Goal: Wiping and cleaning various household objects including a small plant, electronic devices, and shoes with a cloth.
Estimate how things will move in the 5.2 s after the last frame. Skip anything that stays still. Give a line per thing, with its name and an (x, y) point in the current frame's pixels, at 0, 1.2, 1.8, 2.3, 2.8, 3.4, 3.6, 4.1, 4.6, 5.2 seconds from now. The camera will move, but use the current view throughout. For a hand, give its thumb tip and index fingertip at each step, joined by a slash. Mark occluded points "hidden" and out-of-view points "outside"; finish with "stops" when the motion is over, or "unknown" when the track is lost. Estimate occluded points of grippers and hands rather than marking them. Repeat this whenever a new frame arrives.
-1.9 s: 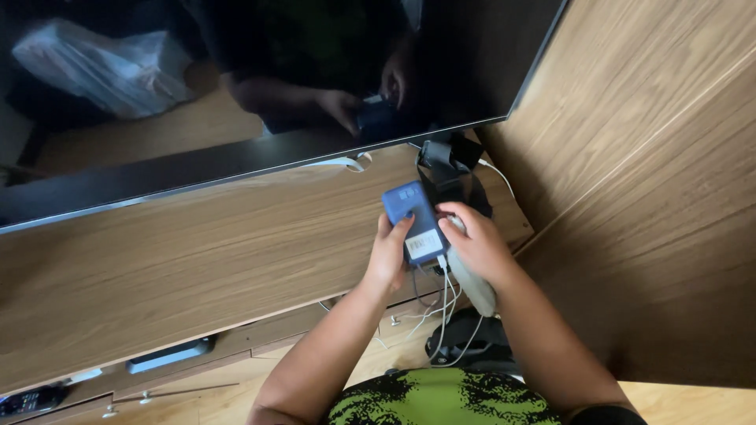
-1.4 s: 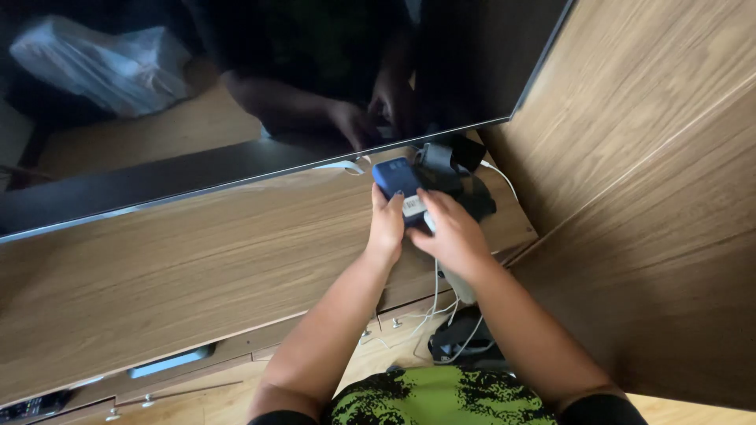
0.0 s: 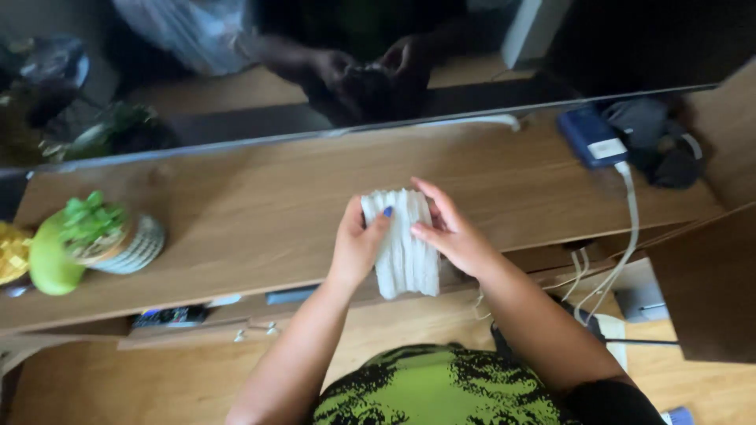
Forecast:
light grey cleaning cloth: (402, 242) (305, 231) (335, 167) (319, 228) (259, 236) (270, 246) (302, 250) (317, 308) (238, 335) (186, 325)
left hand: (390, 215)/(383, 206) (327, 263)/(318, 218) (349, 183)/(341, 150) (333, 256)/(328, 213) (270, 264)/(251, 216) (285, 268)/(267, 228) (312, 275)/(296, 239) (327, 326)/(293, 291) (233, 339)/(214, 305) (169, 295)/(169, 301)
right hand: (411, 228)/(415, 182) (315, 251)/(327, 219) (342, 169)/(349, 148) (325, 243)/(335, 211) (259, 253)/(268, 214) (281, 294)/(278, 230) (333, 285)/(309, 239) (337, 323)/(309, 291) (221, 314)/(238, 295) (169, 304)/(189, 303)

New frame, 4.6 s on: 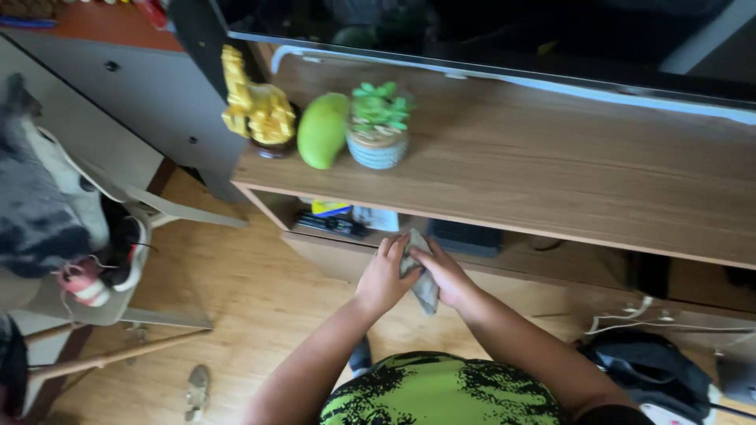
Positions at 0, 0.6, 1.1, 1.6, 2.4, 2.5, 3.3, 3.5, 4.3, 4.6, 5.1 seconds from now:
light grey cleaning cloth: (419, 272) (346, 245) (359, 244) (408, 283) (472, 241) (459, 237) (443, 249) (407, 269) (343, 248) (342, 259) (360, 292)
yellow and blue Birch Tree sachet: (332, 209) (329, 215) (327, 219) (372, 238) (443, 168) (441, 164) (434, 157) stops
black remote control: (331, 224) (331, 224) (331, 224) (331, 224) (331, 224) (331, 224) (331, 224) (331, 224) (322, 217) (326, 224) (346, 233)
left hand: (420, 274)/(409, 237) (327, 214)/(320, 219) (319, 216)/(322, 216) (361, 260)/(363, 258) (432, 216)/(429, 191) (435, 220)/(433, 191) (421, 249)/(429, 229) (387, 277)/(391, 258) (339, 262)/(339, 255) (337, 245)/(341, 245) (349, 260)/(353, 251)
right hand: (410, 247)/(416, 234) (339, 221)/(348, 226) (354, 219)/(361, 225) (403, 277)/(403, 256) (472, 234)/(471, 195) (457, 226)/(456, 191) (443, 245)/(453, 217) (410, 266)/(412, 240) (346, 240)/(350, 216) (336, 249)/(347, 220) (357, 286)/(366, 260)

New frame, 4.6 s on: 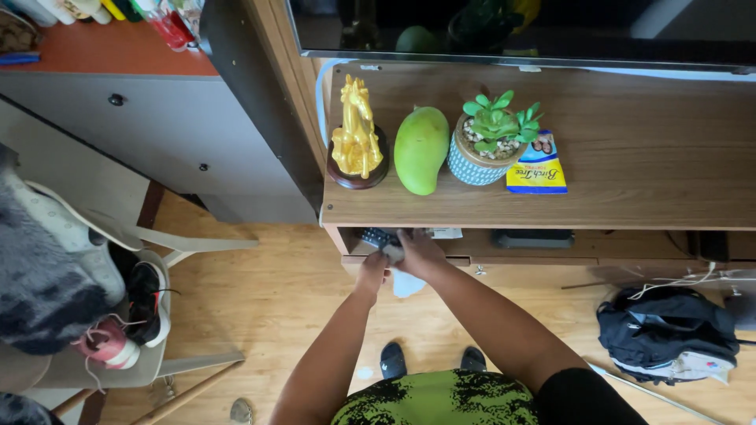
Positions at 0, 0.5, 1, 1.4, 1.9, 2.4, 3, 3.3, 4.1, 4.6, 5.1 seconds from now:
light grey cleaning cloth: (404, 275) (448, 314) (611, 348) (626, 243) (602, 218) (596, 218) (581, 218) (581, 221) (490, 285) (437, 248) (436, 289)
yellow and blue Birch Tree sachet: (535, 165) (535, 165) (535, 165) (535, 165) (533, 170) (538, 144) (558, 159) stops
black remote control: (380, 240) (427, 254) (607, 279) (640, 182) (624, 165) (614, 158) (556, 193) stops
white amenity kit pouch: (444, 234) (444, 234) (444, 234) (444, 234) (444, 234) (444, 234) (444, 234) (444, 234) (444, 234) (425, 224) (426, 239)
left hand: (387, 257)/(388, 255) (424, 280)/(422, 267) (591, 343)/(571, 286) (580, 232)/(587, 187) (546, 209)/(559, 178) (540, 180)/(543, 167) (574, 197)/(583, 178) (574, 202)/(582, 179) (465, 300)/(466, 252) (402, 237)/(399, 233) (407, 236)/(407, 251)
right hand: (396, 265)/(401, 232) (447, 309)/(444, 277) (621, 347)/(596, 296) (630, 234)/(612, 205) (606, 211)/(595, 172) (605, 209)/(586, 167) (581, 198)/(564, 151) (579, 204)/(558, 153) (508, 275)/(500, 246) (445, 233)/(441, 222) (448, 286)/(433, 257)

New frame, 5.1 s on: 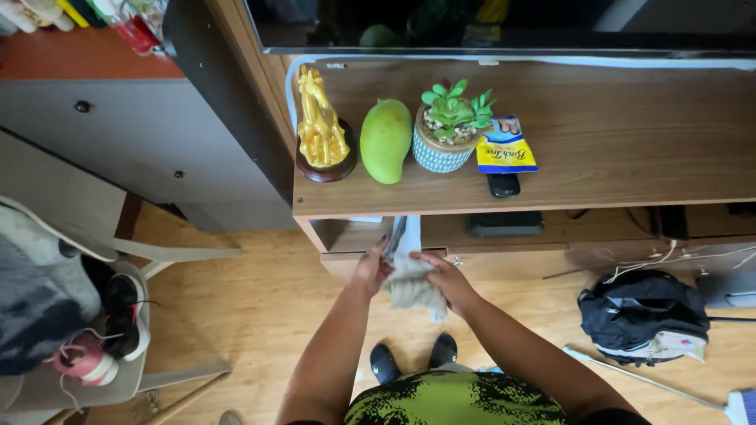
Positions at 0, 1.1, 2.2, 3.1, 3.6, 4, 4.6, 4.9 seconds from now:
light grey cleaning cloth: (415, 287) (407, 239) (357, 292) (174, 389) (219, 255) (182, 267) (142, 309) (167, 358)
white amenity kit pouch: (404, 238) (383, 297) (296, 319) (221, 312) (234, 323) (237, 330) (218, 321) (206, 295)
left hand: (388, 237)/(389, 252) (377, 258)/(393, 244) (235, 327)/(243, 304) (151, 304)/(204, 277) (179, 301)/(224, 273) (184, 306)/(230, 276) (164, 319)/(208, 292) (185, 312)/(212, 295)
right hand: (425, 283)/(412, 256) (405, 267)/(399, 242) (344, 294)/(361, 256) (207, 379)/(196, 366) (232, 295)/(219, 275) (207, 304)/(180, 286) (155, 327)/(134, 301) (170, 366)/(147, 339)

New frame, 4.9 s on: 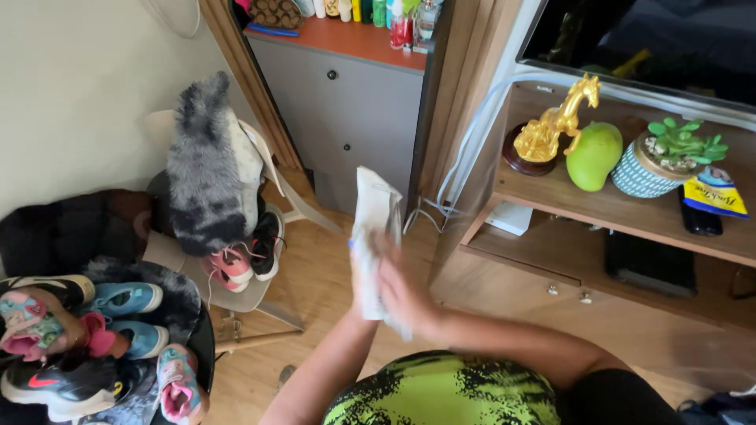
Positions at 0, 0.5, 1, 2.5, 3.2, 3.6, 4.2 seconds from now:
light grey cleaning cloth: (372, 262) (393, 208) (406, 254) (391, 125) (372, 80) (365, 93) (387, 152)
white amenity kit pouch: (377, 236) (396, 249) (361, 232) (342, 39) (344, 33) stops
left hand: (353, 245)/(375, 239) (397, 253)/(381, 216) (343, 233)/(329, 218) (348, 91)/(345, 89) (344, 73)/(348, 86) (344, 82)/(345, 99) (370, 141)/(395, 152)
right hand: (372, 269)/(364, 242) (388, 240)/(383, 225) (386, 246)/(390, 229) (383, 114)/(389, 96) (367, 73)/(384, 53) (359, 90)/(370, 67) (384, 136)/(390, 135)

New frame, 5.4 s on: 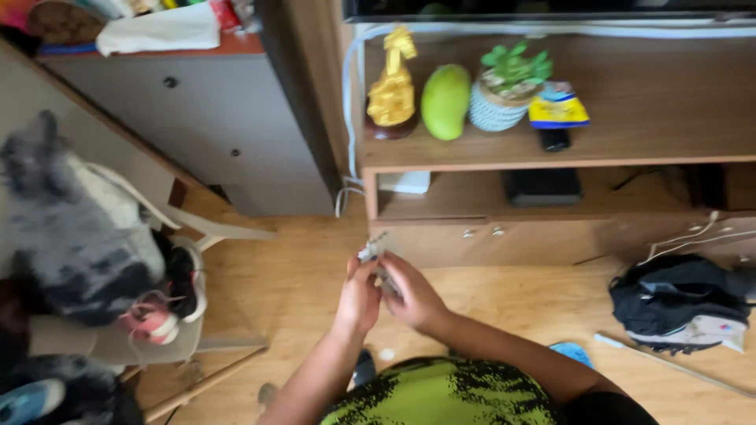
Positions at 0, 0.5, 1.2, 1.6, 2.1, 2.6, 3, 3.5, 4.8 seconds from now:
light grey cleaning cloth: (378, 260) (465, 240) (449, 200) (445, 208) (397, 202) (403, 205) (411, 206) (442, 228) (427, 200)
small white box device: (404, 182) (404, 182) (404, 182) (413, 193) (385, 202) (395, 192) (399, 196) (412, 204) (413, 208)
left hand: (378, 264)/(369, 247) (458, 251)/(438, 235) (409, 207)/(397, 192) (416, 232)/(405, 200) (410, 253)/(399, 223) (408, 249)/(401, 211) (405, 241)/(387, 209) (397, 210)/(389, 215) (409, 226)/(392, 224)
right hand: (386, 288)/(381, 257) (483, 240)/(484, 213) (448, 200)/(455, 177) (440, 207)/(447, 197) (395, 211)/(387, 198) (415, 214)/(404, 190) (427, 218)/(416, 198) (437, 214)/(441, 193) (433, 215)/(428, 189)

